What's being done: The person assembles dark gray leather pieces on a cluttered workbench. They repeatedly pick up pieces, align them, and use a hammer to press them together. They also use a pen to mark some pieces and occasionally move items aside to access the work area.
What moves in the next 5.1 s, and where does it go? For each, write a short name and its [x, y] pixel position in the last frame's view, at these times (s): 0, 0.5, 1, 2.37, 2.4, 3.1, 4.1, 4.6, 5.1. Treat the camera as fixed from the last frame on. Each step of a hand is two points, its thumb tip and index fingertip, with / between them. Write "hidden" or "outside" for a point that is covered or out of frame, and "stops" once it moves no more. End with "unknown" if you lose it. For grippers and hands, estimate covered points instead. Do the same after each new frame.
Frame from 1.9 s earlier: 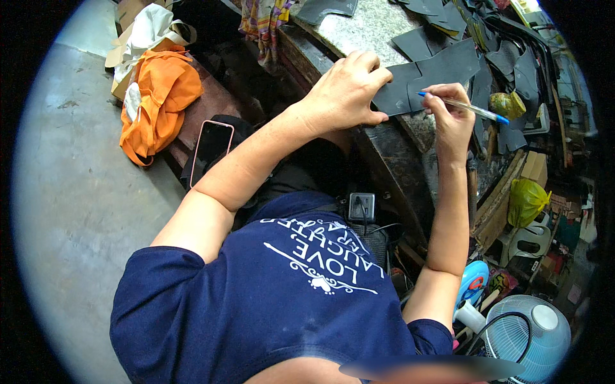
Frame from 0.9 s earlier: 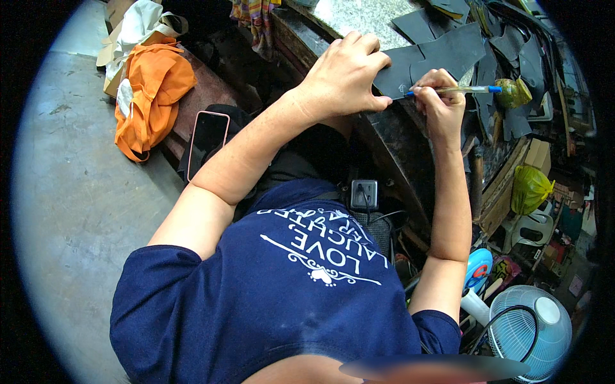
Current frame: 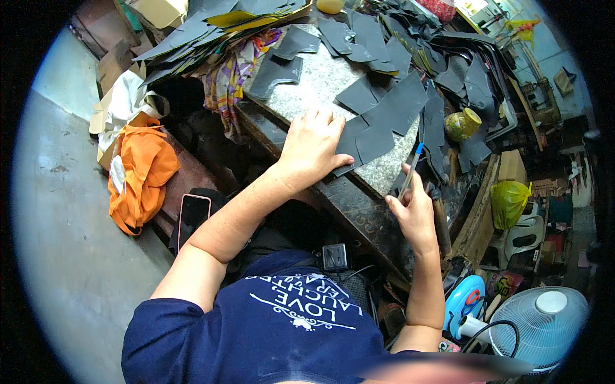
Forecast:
clear pen with blue ends: [410, 173] [400, 191] [399, 194] [399, 194] [399, 194] [399, 194] [399, 194] [399, 199] [388, 166]
long joined gray leather piece: [382, 123] [384, 133] [401, 98] [396, 92] [392, 95] [402, 86] stops
large curved gray leather piece: [433, 125] [433, 125] [433, 125] [433, 125] [433, 125] [442, 117] [492, 155] [485, 189] [484, 190]
small notched gray leather piece: [275, 75] [275, 75] [275, 75] [275, 75] [275, 75] [275, 75] [321, 106] [317, 109] [317, 109]
left hand: [349, 157]/[342, 118] [354, 144]/[365, 125] [394, 109]/[388, 85] [380, 82]/[385, 68] [377, 83]/[380, 70] [396, 118]/[387, 83] [295, 120]/[301, 97] [409, 169]/[407, 152] [409, 121]/[412, 113]
right hand: [388, 199]/[405, 166] [397, 208]/[412, 195] [403, 211]/[406, 212] [448, 150]/[448, 148] [446, 151]/[449, 149] [453, 146]/[458, 142] [472, 184]/[487, 167] [461, 204]/[479, 194] [463, 204]/[480, 199]

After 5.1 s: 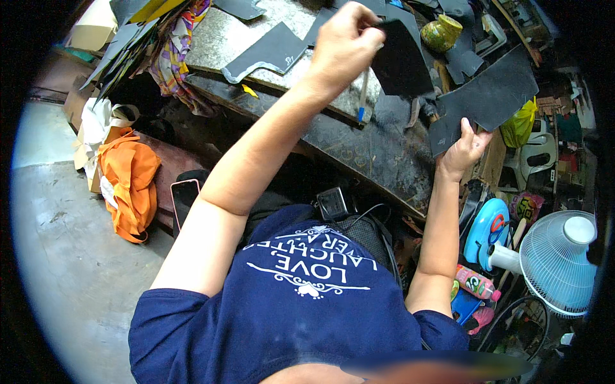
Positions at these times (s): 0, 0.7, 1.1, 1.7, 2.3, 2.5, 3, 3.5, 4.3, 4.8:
clear pen with blue ends: [364, 88] [364, 88] [364, 88] [364, 88] [340, 65] [351, 52] stops
large curved gray leather piece: [485, 98] [485, 96] [477, 90] [405, 45] stops
small notched gray leather piece: [268, 53] [268, 53] [268, 53] [268, 53] [268, 53] [268, 53] [268, 53] [288, 59] [240, 19] [230, 30]
small gray leather piece: [238, 7] [238, 7] [238, 7] [238, 7] [238, 7] [238, 7] outside [262, 39] [222, 12] [210, 21]
small dark gray leather piece: [400, 60] [372, 31] [375, 48] outside [285, 45] [290, 46] [283, 51] [287, 56] [241, 17] [237, 23]
left hand: [372, 34]/[374, 26] [345, 23]/[336, 2] [355, 24]/[353, 17] [288, 13]/outside [255, 57]/[259, 36] [269, 63]/[267, 46] [253, 13]/[255, 4] [237, 54]/[254, 43] [252, 27]/[230, 16] outside
right hand: [465, 118]/[483, 110] [462, 120]/[483, 112] [454, 117]/[469, 107] [444, 73]/[455, 58] [329, 74]/[335, 64] [349, 70]/[352, 56] [346, 67]/[357, 52] stops

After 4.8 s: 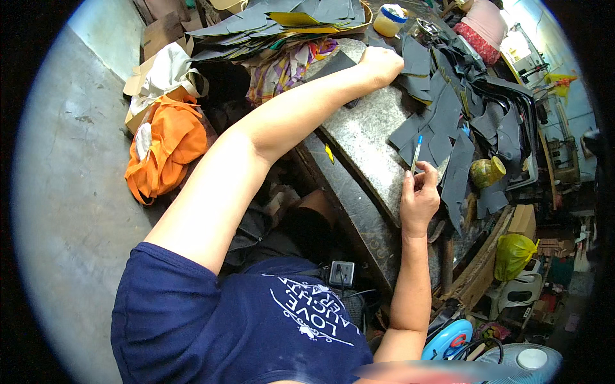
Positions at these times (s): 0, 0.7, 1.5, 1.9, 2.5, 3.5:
clear pen with blue ends: [414, 159] [407, 170] stops
small notched gray leather piece: [340, 90] [323, 98] stops
small gray leather piece: [335, 65] [335, 65] [335, 65] [335, 65] [351, 81] [359, 64]
glue-smeared gray leather piece: [384, 50] [394, 126] [390, 129] stops
left hand: [390, 68]/[389, 67] [373, 157]/[376, 151] [372, 154]/[374, 133] [378, 165]/[376, 140] [335, 101]/[328, 93] [332, 71]/[328, 62]
right hand: [409, 173]/[420, 163] [416, 171]/[433, 155] [400, 177]/[415, 157] stops

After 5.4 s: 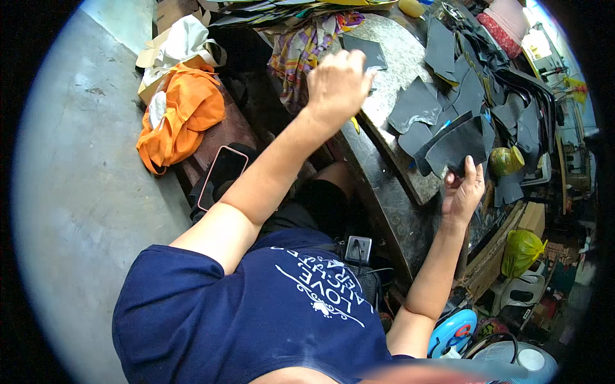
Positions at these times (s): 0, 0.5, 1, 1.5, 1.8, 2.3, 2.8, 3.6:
clear pen with blue ends: [438, 134] [438, 134] [438, 134] [438, 134] [438, 134] [437, 144] [438, 143] [462, 149]
small notched gray leather piece: [455, 149] [460, 148] [453, 138] [418, 61] [399, 54] [399, 54] hidden hidden
small gray leather piece: [440, 142] [445, 140] [451, 126] [422, 60] [398, 59] [398, 59] hidden hidden
small dark gray leather piece: [365, 52] [396, 57] [457, 143] [421, 57] [401, 49] [401, 49] hidden hidden
glue-smeared gray leather piece: [415, 106] [415, 106] [415, 106] [415, 106] [415, 106] [428, 107] [397, 46] [409, 40]
left hand: [387, 84]/[370, 73] [378, 68]/[368, 30] [437, 149]/[440, 128] [390, 51]/[398, 39] [383, 41]/[374, 21] [409, 114]/[413, 97] [387, 45]/[382, 35] [417, 64]/[405, 29]
right hand: [468, 155]/[467, 153] [471, 156]/[472, 155] [463, 153]/[461, 156] [463, 153]/[451, 142] [451, 152]/[446, 142] [407, 160]/[416, 140] [405, 160]/[412, 144] [416, 159]/[431, 142]

